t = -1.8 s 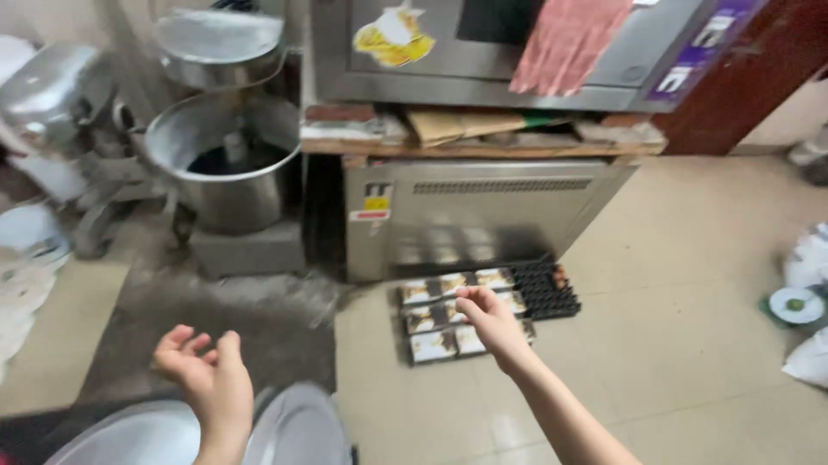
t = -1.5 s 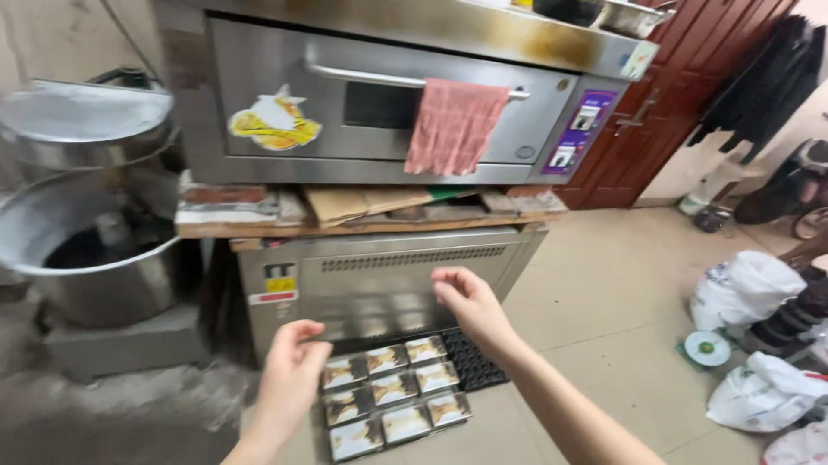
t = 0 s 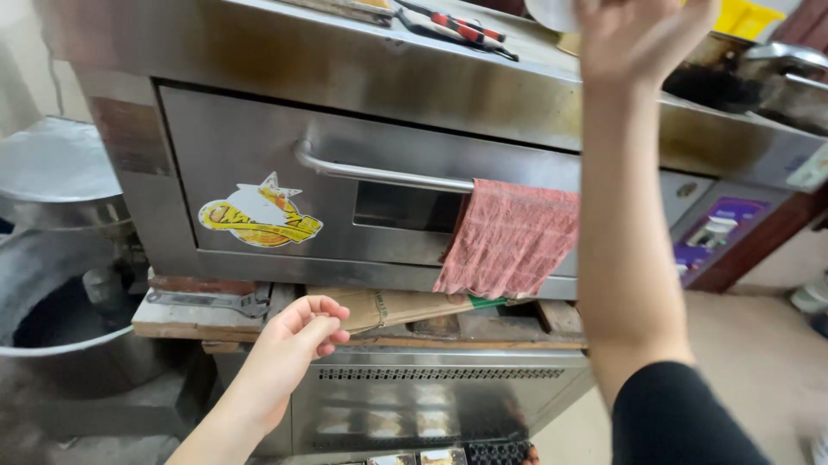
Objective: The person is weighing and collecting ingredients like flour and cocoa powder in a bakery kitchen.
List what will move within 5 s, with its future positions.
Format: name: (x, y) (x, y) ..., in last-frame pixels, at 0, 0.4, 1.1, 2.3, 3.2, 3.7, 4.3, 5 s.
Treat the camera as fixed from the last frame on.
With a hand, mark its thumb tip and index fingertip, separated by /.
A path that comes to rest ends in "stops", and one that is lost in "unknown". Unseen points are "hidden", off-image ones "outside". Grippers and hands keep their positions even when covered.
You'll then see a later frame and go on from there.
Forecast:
white plastic bucket: (556, 13) outside outside (108, 275) (113, 283) (110, 274) (98, 275) (94, 280)
left hand: (333, 319)/(342, 318) outside outside outside outside outside outside outside
right hand: outside (231, 171)/(205, 183) outside (68, 308)/(73, 302) (80, 298)/(90, 296) (83, 289)/(89, 285) (65, 289)/(80, 285) (66, 290)/(85, 285)

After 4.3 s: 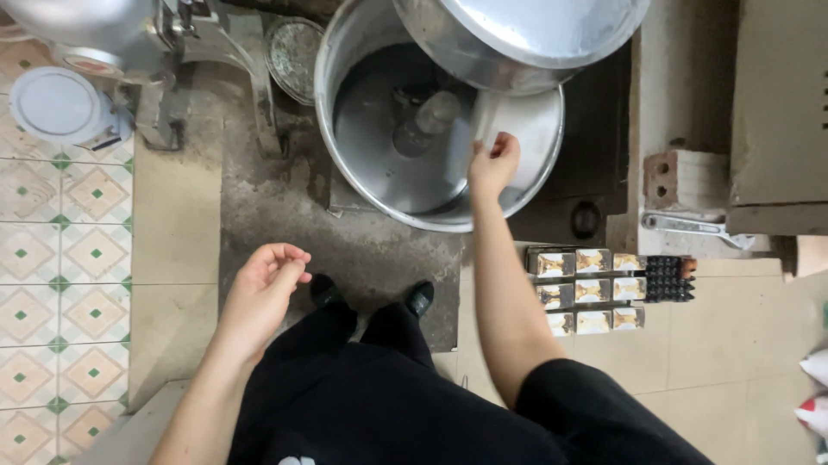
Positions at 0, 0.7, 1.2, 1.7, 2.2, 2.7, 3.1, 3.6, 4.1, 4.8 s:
white plastic bucket: (517, 136) (501, 135) (518, 147) (523, 147) (502, 141) (501, 138) (490, 212) (634, 373) outside outside
left hand: (299, 263)/(303, 260) (298, 269)/(301, 264) (326, 262)/(329, 258) (346, 260)/(349, 256) (274, 285)/(278, 276) (264, 284)/(269, 276) (337, 251)/(338, 249) (541, 312)/(541, 310) (724, 444)/(706, 437) outside
right hand: (472, 145)/(486, 140) (466, 144)/(485, 138) (525, 166)/(540, 167) (499, 161)/(515, 160) (483, 139)/(501, 138) (480, 134)/(499, 132) (586, 263)/(561, 269) outside/(680, 440) outside outside

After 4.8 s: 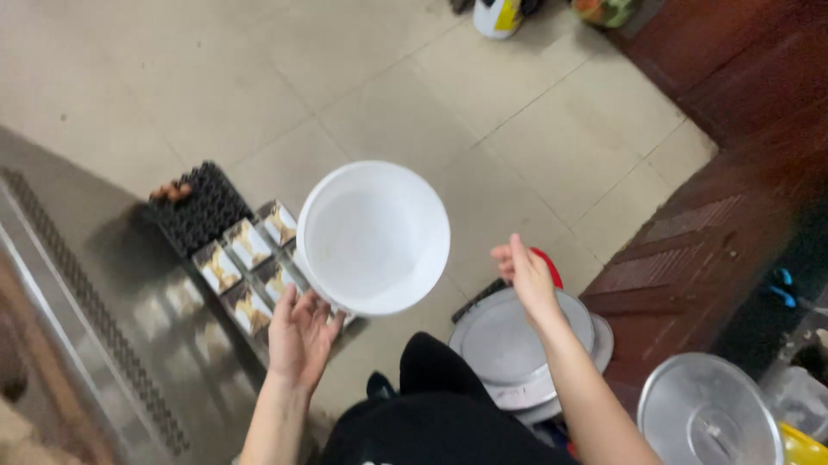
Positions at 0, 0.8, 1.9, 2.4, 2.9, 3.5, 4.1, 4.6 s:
white plastic bucket: (373, 239) (414, 24) outside outside outside outside stops
left hand: (290, 285)/(328, 279) (356, 47)/(384, 54) outside outside outside outside outside outside
right hand: (517, 239)/(496, 249) (497, 14)/(480, 37) outside outside outside outside outside outside

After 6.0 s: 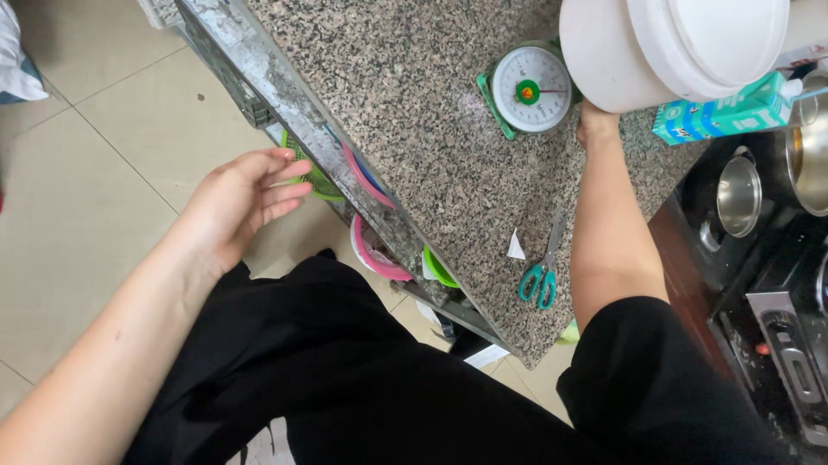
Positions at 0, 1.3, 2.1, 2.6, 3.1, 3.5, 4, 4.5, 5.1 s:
left hand: (271, 159)/(292, 157) (299, 184)/(318, 184) (294, 191)/(313, 192) (288, 191)/(307, 192) (287, 191)/(306, 190) (264, 235)/(280, 227) (21, 305)/(54, 285) outside outside
right hand: (586, 71)/(604, 61) (582, 71)/(608, 58) (589, 67)/(608, 57) (594, 62)/(609, 55) (597, 67)/(609, 64) (481, 180)/(495, 176) (149, 240)/(152, 256) outside outside

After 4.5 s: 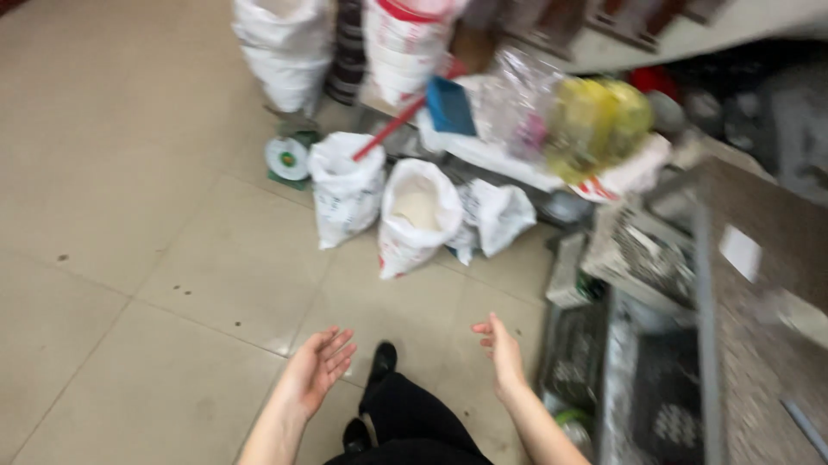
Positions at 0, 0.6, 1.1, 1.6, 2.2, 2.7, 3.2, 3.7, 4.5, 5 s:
round metal bowl: hidden hidden (279, 34) (279, 34) (291, 78) (284, 67) (307, 59) (273, 41) (285, 4) outside
left hand: (324, 336)/(339, 329) (134, 196)/(147, 194) outside/(61, 8) outside outside outside outside outside outside outside
right hand: (495, 315)/(479, 330) (286, 106)/(283, 114) (259, 66)/(260, 80) (270, 6)/(271, 19) (310, 88)/(318, 92) (293, 72)/(297, 82) (301, 70)/(313, 65) (281, 43)/(283, 48) (285, 18)/(300, 25) outside

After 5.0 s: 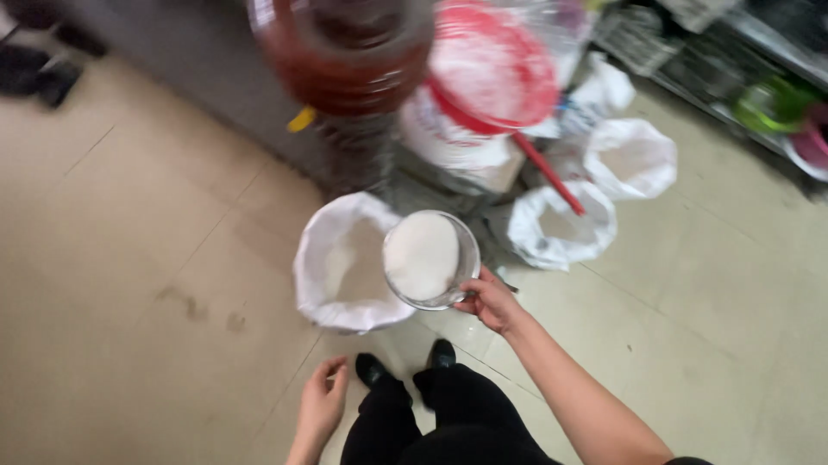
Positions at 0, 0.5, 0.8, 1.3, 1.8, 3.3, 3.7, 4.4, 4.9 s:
round metal bowl: (431, 260) (695, 280) outside outside outside outside outside outside outside
left hand: (344, 370)/(342, 360) (552, 296)/(545, 290) (711, 315)/(700, 311) outside outside outside outside outside outside
right hand: (464, 285)/(460, 260) (711, 330)/(712, 299) outside outside outside outside outside unknown

